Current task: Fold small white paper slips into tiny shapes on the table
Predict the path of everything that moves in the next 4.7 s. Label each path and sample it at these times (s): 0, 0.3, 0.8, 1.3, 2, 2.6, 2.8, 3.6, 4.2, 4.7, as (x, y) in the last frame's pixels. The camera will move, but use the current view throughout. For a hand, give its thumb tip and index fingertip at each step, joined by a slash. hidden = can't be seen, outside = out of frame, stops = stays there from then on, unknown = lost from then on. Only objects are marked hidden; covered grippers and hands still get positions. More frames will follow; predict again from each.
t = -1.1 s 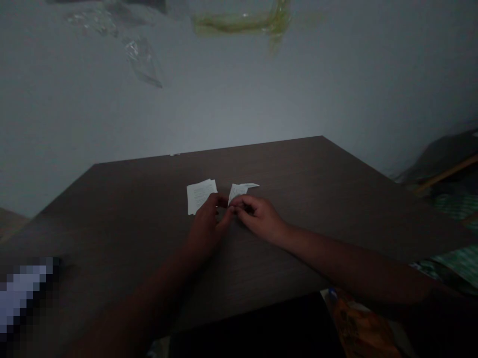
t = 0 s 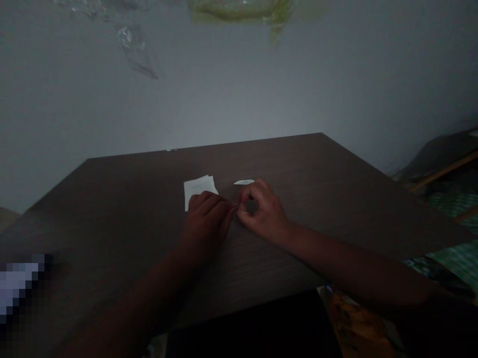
left hand: (232, 206)/(234, 211) (229, 205)/(230, 210) (230, 207)/(233, 210) (228, 207)/(232, 211) (223, 204)/(226, 208) (230, 208)/(233, 211) (228, 207)/(231, 210) (219, 204)/(223, 205) (228, 208)/(232, 201) (221, 204)/(227, 204)
right hand: (243, 204)/(244, 207) (247, 197)/(250, 198) (241, 205)/(240, 207) (239, 205)/(236, 207) (250, 193)/(252, 193) (239, 208)/(237, 209) (240, 205)/(242, 205) (246, 195)/(244, 192) (234, 205)/(235, 209) (243, 199)/(238, 198)

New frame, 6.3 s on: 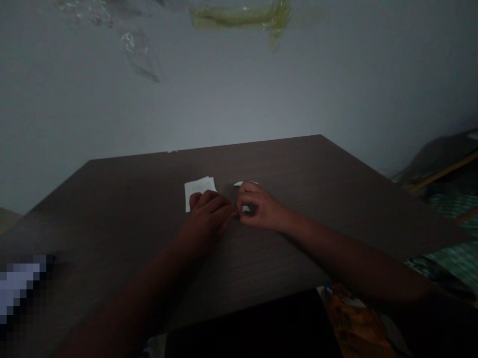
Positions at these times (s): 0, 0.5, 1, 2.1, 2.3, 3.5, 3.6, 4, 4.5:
small white paper slip: (243, 209) (238, 210) (237, 208) (233, 211) (233, 212) (231, 210) (232, 208) (230, 205) (232, 204)
left hand: (231, 211)/(236, 216) (230, 211)/(235, 216) (225, 209)/(230, 212) (222, 220)/(228, 217) (227, 228)/(230, 216) (222, 221)/(230, 216) (221, 220)/(228, 217) (220, 210)/(227, 211) (225, 211)/(227, 210)

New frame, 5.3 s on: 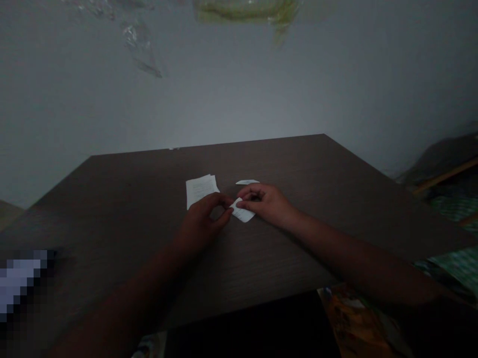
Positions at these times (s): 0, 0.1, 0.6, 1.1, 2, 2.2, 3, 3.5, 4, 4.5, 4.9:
small white paper slip: (242, 211) (242, 211) (243, 212) (239, 211) (236, 204) (235, 209) (238, 211) (241, 225) (235, 206) stops
left hand: (229, 209)/(231, 206) (230, 209)/(231, 206) (230, 208)/(232, 207) (228, 209)/(231, 207) (229, 212)/(233, 210) (229, 210)/(233, 211) (230, 213)/(233, 214) (232, 219)/(240, 224) (228, 213)/(228, 219) (227, 213)/(225, 217) (228, 210)/(228, 212)
right hand: (233, 206)/(237, 200) (233, 206)/(237, 201) (233, 206)/(237, 205) (236, 205)/(238, 207) (235, 209)/(235, 214) (235, 209)/(235, 213) (239, 206)/(237, 209) (238, 218)/(236, 221) (237, 217)/(233, 211) (236, 209)/(235, 210) (236, 208)/(237, 211)

